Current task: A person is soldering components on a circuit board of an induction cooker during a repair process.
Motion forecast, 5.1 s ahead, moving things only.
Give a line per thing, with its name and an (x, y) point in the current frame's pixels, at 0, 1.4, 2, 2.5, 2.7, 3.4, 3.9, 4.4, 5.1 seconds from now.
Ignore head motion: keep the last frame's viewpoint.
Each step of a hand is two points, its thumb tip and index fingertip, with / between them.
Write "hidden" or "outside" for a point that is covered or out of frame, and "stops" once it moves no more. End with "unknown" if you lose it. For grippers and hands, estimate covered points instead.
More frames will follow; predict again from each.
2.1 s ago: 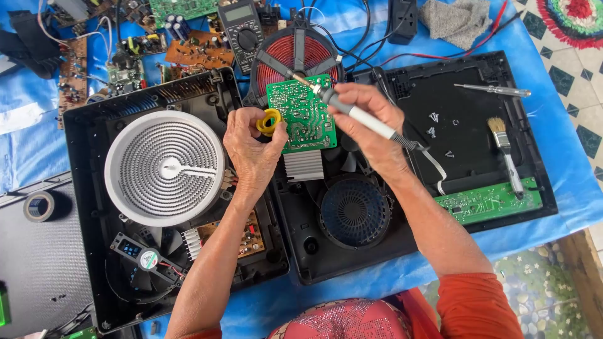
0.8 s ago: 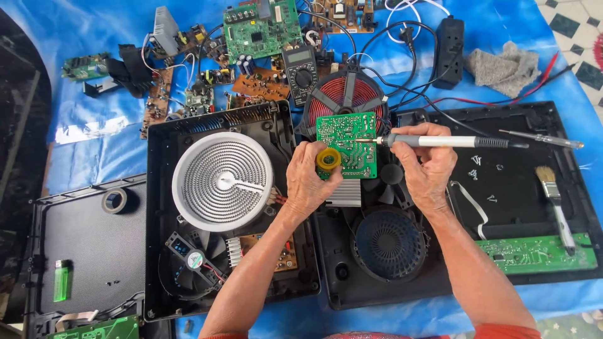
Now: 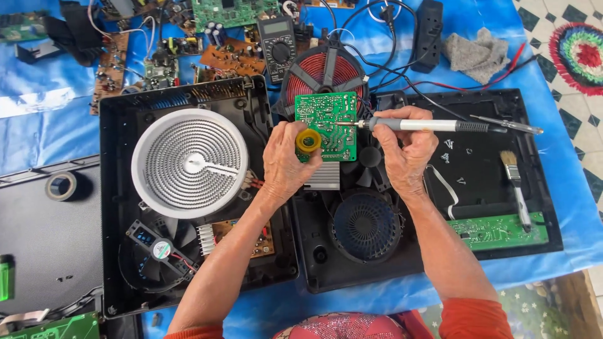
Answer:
white and grey soldering iron: (413, 124) (404, 128) (400, 130) (398, 132) (395, 132) (394, 134) (391, 134) (390, 131) (404, 126)
left hand: (315, 151)/(307, 128) (313, 152)/(303, 129) (312, 154)/(304, 133) (312, 153)/(302, 131) (311, 154)/(301, 131) (310, 153)/(298, 130) (310, 155)/(297, 129) (309, 148)/(294, 126) (311, 148)/(299, 127)
right hand: (377, 121)/(391, 115) (368, 125)/(382, 117) (363, 126)/(377, 118) (361, 127)/(375, 119) (360, 128)/(373, 119) (359, 130)/(373, 120) (352, 132)/(367, 122) (359, 132)/(371, 119) (370, 127)/(380, 117)

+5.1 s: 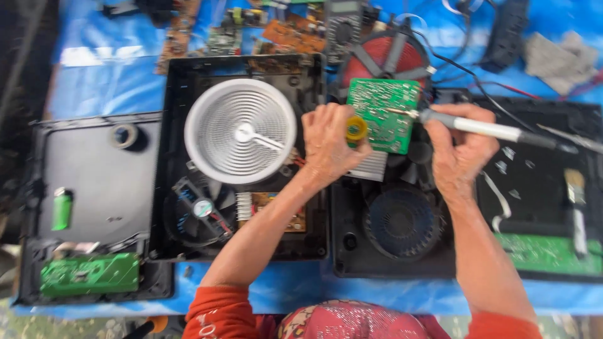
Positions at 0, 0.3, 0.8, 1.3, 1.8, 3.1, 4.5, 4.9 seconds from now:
left hand: (361, 137)/(353, 114) (363, 143)/(359, 118) (363, 148)/(363, 124) (362, 149)/(363, 124) (366, 146)/(365, 119) (361, 135)/(352, 113) (357, 136)/(348, 112) (359, 144)/(352, 120)
right hand: (429, 122)/(443, 112) (440, 116)/(452, 112) (435, 118)/(450, 113) (435, 118)/(450, 114) (437, 116)/(451, 114) (422, 124)/(439, 112) (427, 121)/(437, 113) (433, 117)/(445, 117)

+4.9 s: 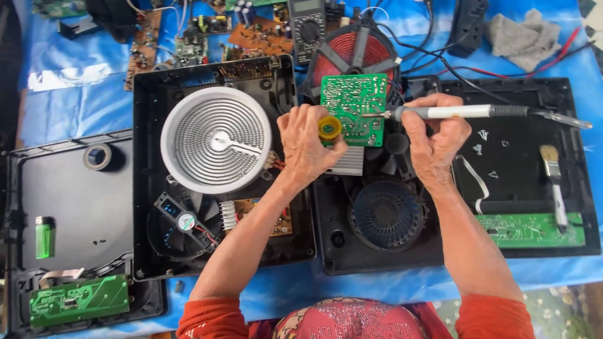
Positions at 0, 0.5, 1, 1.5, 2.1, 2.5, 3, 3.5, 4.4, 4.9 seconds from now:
white and grey soldering iron: (443, 112) (441, 113) (424, 122) (412, 119) (426, 119) (426, 117) (431, 123) (426, 124) (417, 128) (418, 128)
yellow solder wire spool: (329, 127) (329, 129) (331, 136) (327, 138) (332, 140) (323, 142) (327, 144) (329, 144) (327, 147) (326, 149)
left hand: (338, 139)/(328, 116) (336, 143)/(330, 116) (334, 146)/(329, 124) (333, 148)/(323, 127) (338, 146)/(329, 128) (329, 150)/(326, 130) (333, 153)/(330, 133) (333, 153)/(331, 132) (331, 157)/(329, 136) (331, 159)/(329, 137)
right hand: (405, 107)/(418, 106) (407, 106)/(420, 102) (393, 119)/(401, 113) (397, 120)/(402, 112) (409, 119)/(413, 112) (390, 112)/(398, 110) (394, 116)/(403, 114) (391, 117)/(402, 113) (381, 124)/(393, 118) (382, 124)/(393, 117)

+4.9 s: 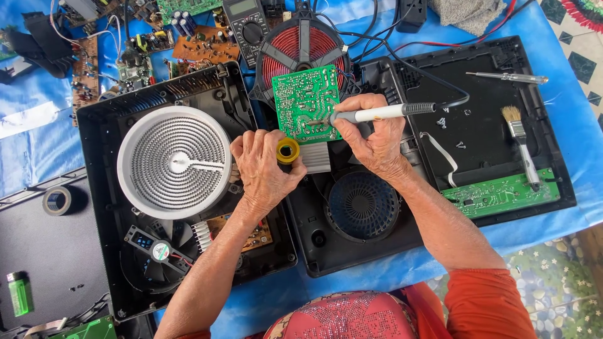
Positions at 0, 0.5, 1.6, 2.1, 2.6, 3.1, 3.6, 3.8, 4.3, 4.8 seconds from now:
white and grey soldering iron: (370, 114) (374, 112) (368, 118) (362, 119) (362, 120) (360, 121) (357, 123) stops
yellow solder wire spool: (286, 151) (289, 153) (282, 153) (278, 152) (277, 152) stops
left hand: (295, 159)/(285, 138) (296, 162)/(288, 140) (291, 162)/(283, 140) (286, 162)/(277, 139) (285, 164)/(275, 140) (285, 164)/(275, 140) (283, 164)/(273, 140) stops
right hand: (334, 116)/(343, 107) (339, 113)/(350, 106) (333, 120)/(345, 111) (326, 122)/(337, 112) (326, 124)/(335, 113) (326, 126)/(336, 115) (324, 128)/(335, 116) stops

